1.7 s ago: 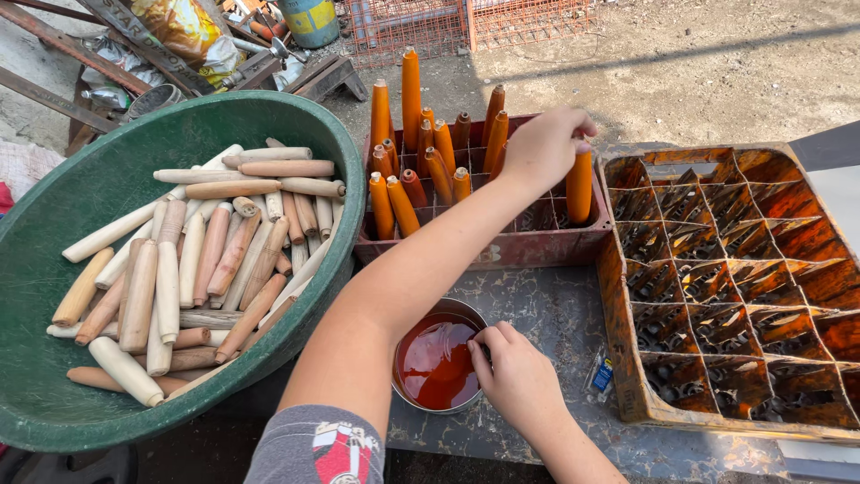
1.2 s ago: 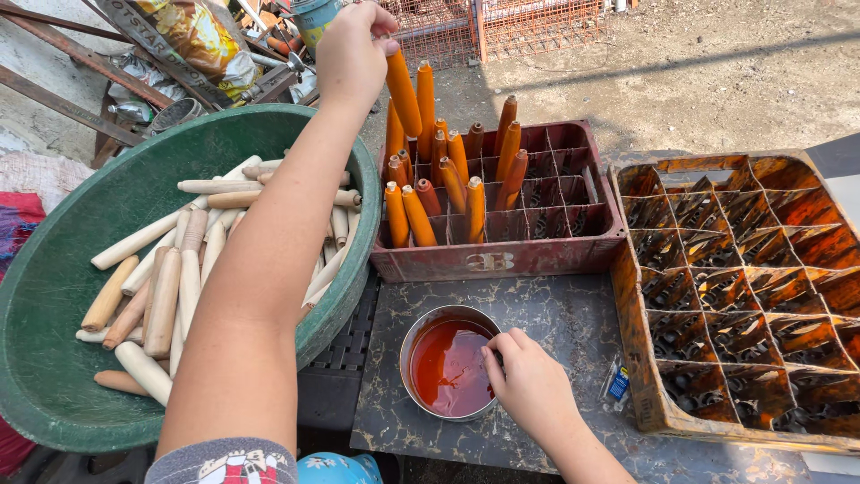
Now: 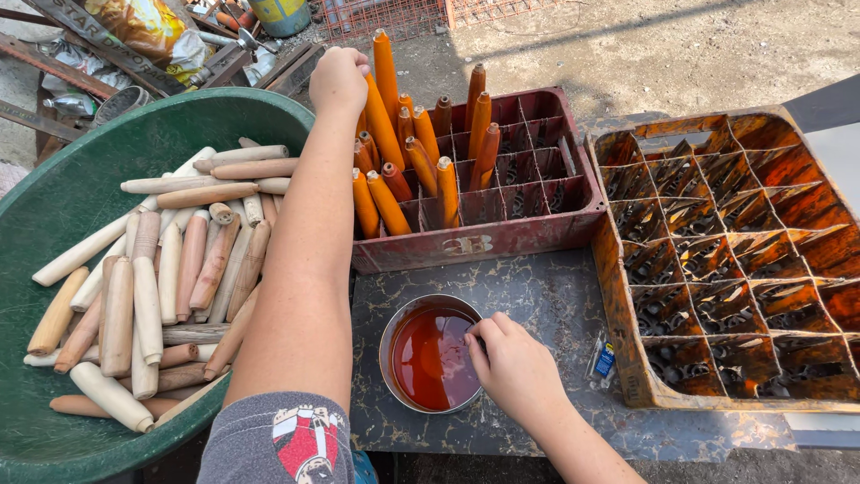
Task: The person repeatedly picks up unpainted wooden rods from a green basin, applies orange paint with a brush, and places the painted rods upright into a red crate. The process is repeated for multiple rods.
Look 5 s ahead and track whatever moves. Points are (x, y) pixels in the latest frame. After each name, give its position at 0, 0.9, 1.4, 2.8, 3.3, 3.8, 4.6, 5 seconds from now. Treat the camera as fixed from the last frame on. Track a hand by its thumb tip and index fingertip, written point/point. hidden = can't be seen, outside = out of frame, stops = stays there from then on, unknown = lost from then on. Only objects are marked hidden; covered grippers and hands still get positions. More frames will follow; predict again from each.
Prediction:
yellow-handled paintbrush: hidden hidden hidden (447, 358) (451, 347) (480, 346) (482, 324) (460, 333)
wooden rod: (148, 309) (148, 309) (148, 309) (148, 309) (117, 303) (371, 324) (404, 328) (412, 325)
left hand: (367, 71)/(368, 68) (451, 188)/(455, 170) (380, 174)/(387, 167) (156, 311)/(136, 315) (110, 302)/(84, 311) (285, 314)/(283, 299) (358, 306)/(361, 296) (357, 303)/(362, 293)
right hand: (469, 341)/(478, 341) (449, 359)/(457, 355) (443, 361)/(453, 357) (446, 356)/(456, 350) (452, 340)/(463, 335) (479, 341)/(485, 334) (528, 312)/(517, 316) (515, 324)/(501, 328)

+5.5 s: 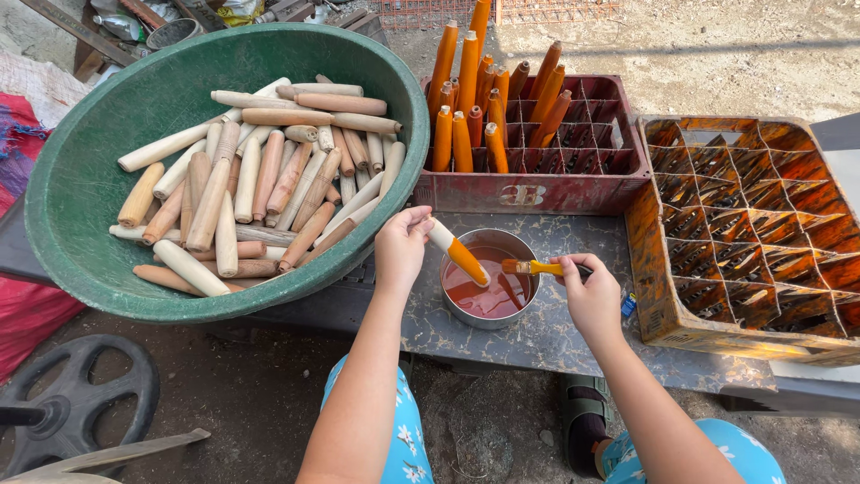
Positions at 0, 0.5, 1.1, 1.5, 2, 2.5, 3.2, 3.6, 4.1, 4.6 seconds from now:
yellow-handled paintbrush: (542, 268) (544, 247) (533, 250) (533, 249) (543, 263) (536, 273) (522, 281) (522, 278) (525, 282) (540, 267)
wooden rod: (458, 253) (470, 253) (477, 256) (477, 257) (475, 255) (476, 256) (474, 255) (471, 256) stops
left hand: (430, 222)/(430, 209) (456, 227)/(454, 215) (467, 225)/(466, 214) (465, 226)/(465, 216) (460, 225)/(461, 215) (458, 225)/(458, 215) (451, 224)/(449, 216) (446, 225)/(445, 212) (447, 224)/(448, 217) (451, 227)/(455, 215)
right hand: (563, 258)/(561, 261) (597, 243)/(584, 246) (591, 247)/(576, 250) (594, 249)/(578, 250) (578, 255)/(568, 258) (557, 263)/(550, 264) (532, 274)/(535, 274) (535, 271)/(537, 270) (538, 267)/(539, 271) (563, 255)/(560, 258)

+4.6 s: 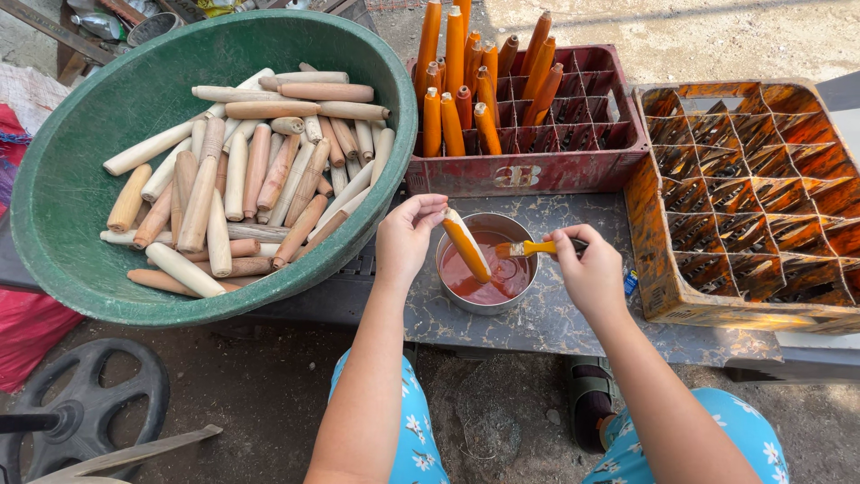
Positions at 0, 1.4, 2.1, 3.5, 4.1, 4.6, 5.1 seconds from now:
yellow-handled paintbrush: (535, 247) (541, 232) (534, 263) (523, 267) (530, 258) (540, 244) (534, 228)
left hand: (441, 212)/(444, 199) (455, 215)/(455, 203) (438, 212)/(438, 199) (442, 216)/(441, 208) (468, 213)/(465, 204) (449, 225)/(451, 204) (454, 224)/(456, 205)
right hand: (557, 234)/(555, 237) (600, 221)/(586, 226) (559, 242)/(553, 248) (537, 252)/(538, 256) (546, 245)/(546, 250) (571, 231)/(562, 237) (591, 222)/(575, 228)

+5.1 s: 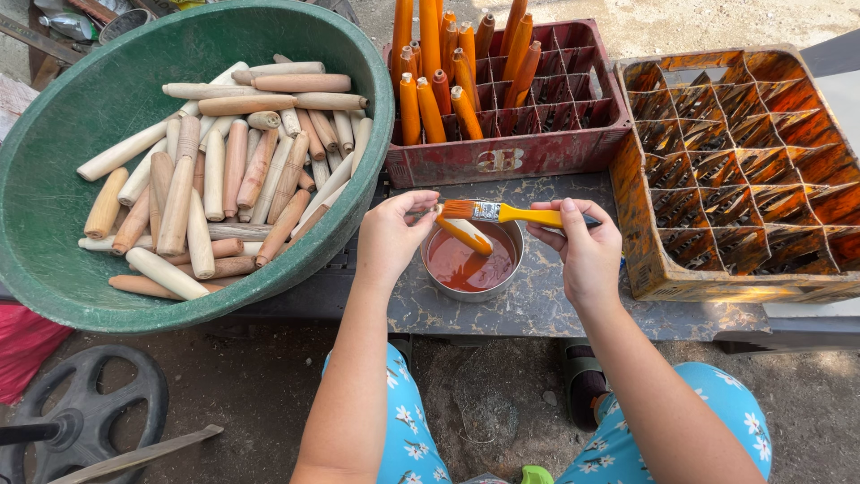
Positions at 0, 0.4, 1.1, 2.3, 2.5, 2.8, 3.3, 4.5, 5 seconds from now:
yellow-handled paintbrush: (515, 212) (521, 216) (505, 236) (520, 219) (512, 235) (517, 228) (510, 225) (503, 219) (506, 234)
left hand: (433, 213)/(435, 193) (429, 209)/(429, 190) (432, 212)/(433, 196) (413, 206)/(421, 190) (411, 207)/(419, 192) (410, 205)/(416, 192) (417, 207)/(422, 192) (424, 208)/(424, 181) (421, 210)/(419, 181)
right hand: (571, 203)/(556, 210) (573, 204)/(560, 212) (516, 229)/(519, 226) (539, 207)/(537, 209) (523, 221)/(529, 222) (539, 209)/(536, 213) (546, 207)/(537, 214) (550, 201)/(539, 208) (518, 223)/(524, 224)

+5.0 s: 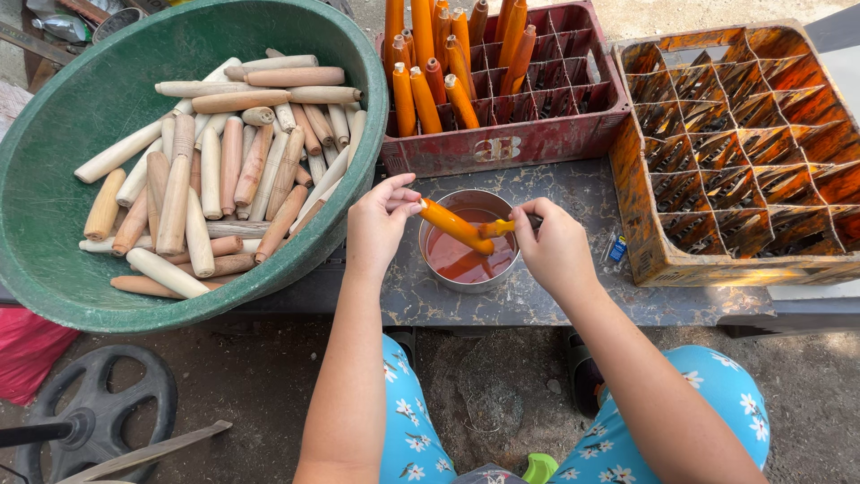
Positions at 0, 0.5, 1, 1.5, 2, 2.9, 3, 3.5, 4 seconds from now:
yellow-handled paintbrush: (503, 226) (500, 212) (509, 240) (514, 228) (527, 234) (536, 214) (536, 217) (531, 223) (523, 240)
wooden rod: (456, 226) (454, 224) (454, 223) (450, 220) (467, 218) (501, 201) (506, 200) (498, 202) (487, 190)
left hand: (416, 204)/(413, 175) (413, 203)/(411, 174) (407, 199)/(399, 171) (406, 196)/(388, 181) (457, 178)/(451, 144) (458, 134)/(457, 95) (459, 132)/(457, 91) (449, 127)/(443, 97) (446, 131)/(440, 88)
right hand: (514, 214)/(521, 214) (537, 190)/(530, 198) (522, 222)/(528, 223) (526, 217)/(533, 219) (537, 223)/(544, 222) (581, 197)/(568, 204) (578, 200)/(565, 207) (570, 205)/(557, 210) (544, 234)/(533, 230)

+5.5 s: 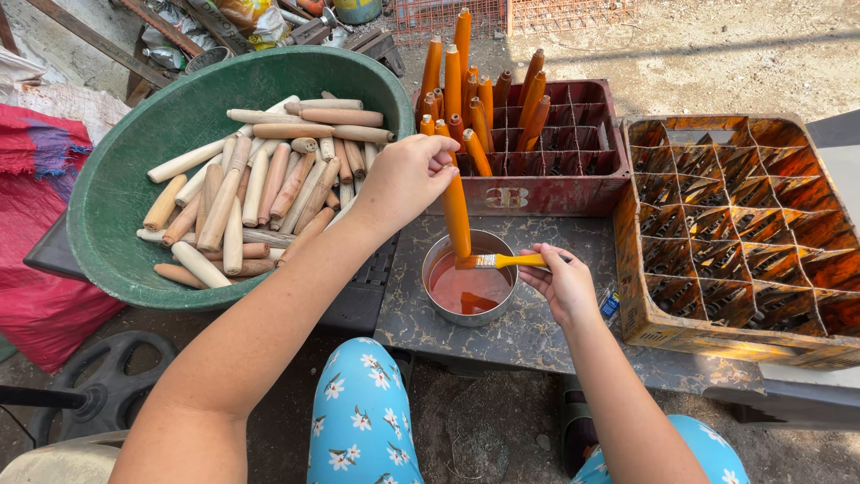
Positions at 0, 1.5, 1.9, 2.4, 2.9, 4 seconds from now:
yellow-handled paintbrush: (508, 261) (521, 257) (521, 259) (499, 253) (483, 266) (489, 266)
wooden rod: (457, 212) (563, 72) (562, 87) (551, 75) stops
left hand: (450, 172)/(455, 148) (573, 19)/(575, 15) (575, 48)/(575, 49) (394, 44)/(402, 20) (230, 214)/(225, 213) (302, 215)/(293, 196)
right hand: (547, 245)/(535, 248) (527, 252)/(525, 256) (524, 253)/(521, 257) (506, 251)/(507, 248) (490, 259)/(491, 257) (497, 258)/(500, 255)

